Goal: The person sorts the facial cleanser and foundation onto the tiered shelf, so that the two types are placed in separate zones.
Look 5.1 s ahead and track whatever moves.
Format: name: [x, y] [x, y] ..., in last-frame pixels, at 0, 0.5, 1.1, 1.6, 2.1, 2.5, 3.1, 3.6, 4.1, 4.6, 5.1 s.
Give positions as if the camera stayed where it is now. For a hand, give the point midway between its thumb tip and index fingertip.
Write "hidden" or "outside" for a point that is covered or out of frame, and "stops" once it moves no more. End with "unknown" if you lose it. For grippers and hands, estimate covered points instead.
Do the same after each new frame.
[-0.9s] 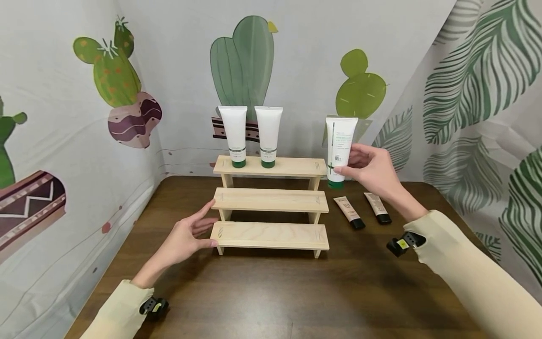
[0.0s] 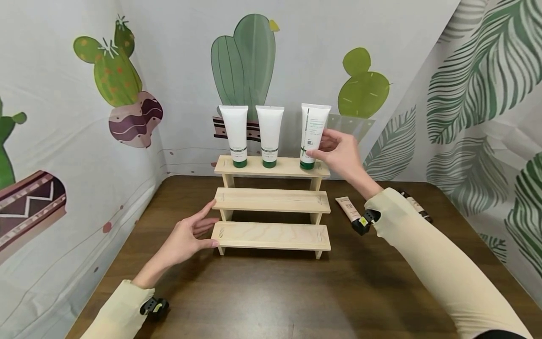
right hand: [312, 142] [307, 143] [306, 143] [305, 144] [304, 144] [304, 144] [314, 146] [344, 160] [365, 189] [369, 205] [369, 211]

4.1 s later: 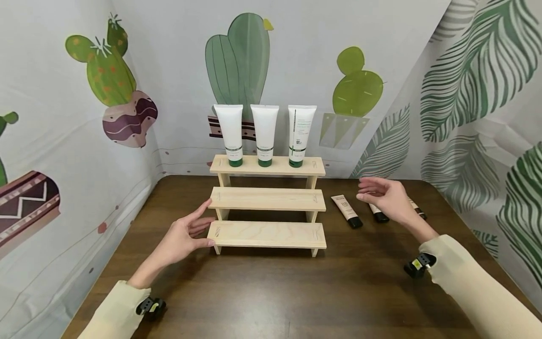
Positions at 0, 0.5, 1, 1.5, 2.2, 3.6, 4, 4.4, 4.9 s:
beige foundation tube with black cap: [346, 211] [346, 211] [346, 211] [346, 211] [344, 209] [344, 220] [343, 223] [345, 228] [349, 229]
right hand: [360, 188] [364, 203] [365, 209] [357, 207] [350, 206] [348, 218] [347, 222] [349, 228] [354, 228]

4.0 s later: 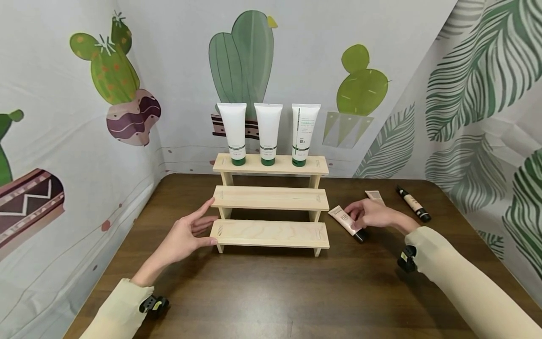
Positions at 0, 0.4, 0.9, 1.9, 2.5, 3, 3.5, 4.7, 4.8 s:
beige foundation tube with black cap: [347, 223] [350, 228] [354, 230] [353, 214] [332, 199] [293, 191] [263, 183] [239, 178] [238, 178]
right hand: [350, 221] [352, 228] [357, 228] [357, 213] [335, 199] [296, 191] [265, 183] [240, 176] [240, 176]

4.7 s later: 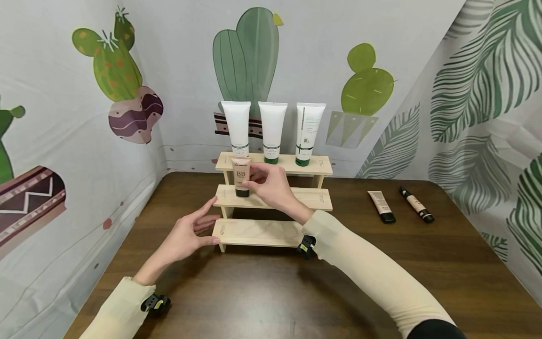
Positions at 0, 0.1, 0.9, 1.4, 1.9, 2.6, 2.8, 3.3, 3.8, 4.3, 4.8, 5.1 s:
right hand: [243, 176] [243, 176] [242, 179] [242, 180] [242, 181] [251, 181] [257, 183] [276, 187] [304, 194] [330, 198] [356, 202] [370, 205]

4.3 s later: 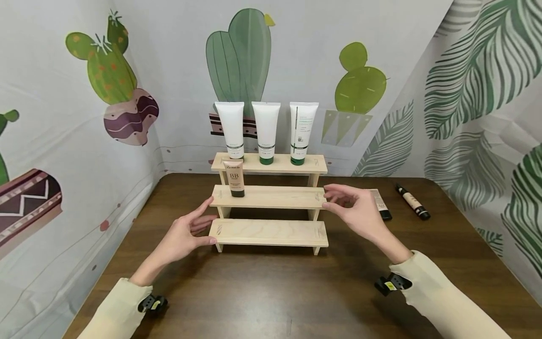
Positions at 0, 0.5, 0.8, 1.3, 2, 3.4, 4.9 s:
beige foundation tube with black cap: [381, 204] [381, 204] [381, 204] [381, 204] [377, 203] [368, 214] [362, 229]
right hand: [325, 196] [351, 200] [365, 203] [382, 206] [385, 203] [373, 213] [367, 228]

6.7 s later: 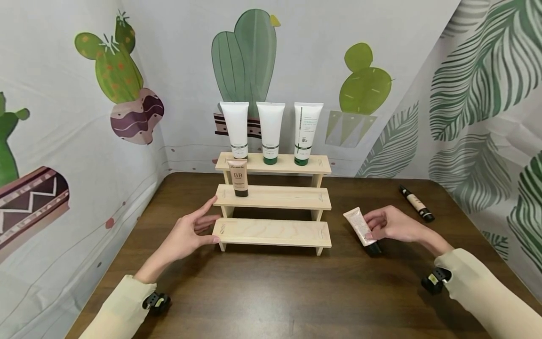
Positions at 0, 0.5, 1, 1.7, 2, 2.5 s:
beige foundation tube with black cap: [362, 231] [360, 225] [360, 218] [350, 202] [339, 196] [308, 185]
right hand: [366, 230] [364, 224] [364, 218] [354, 203] [341, 195] [308, 185]

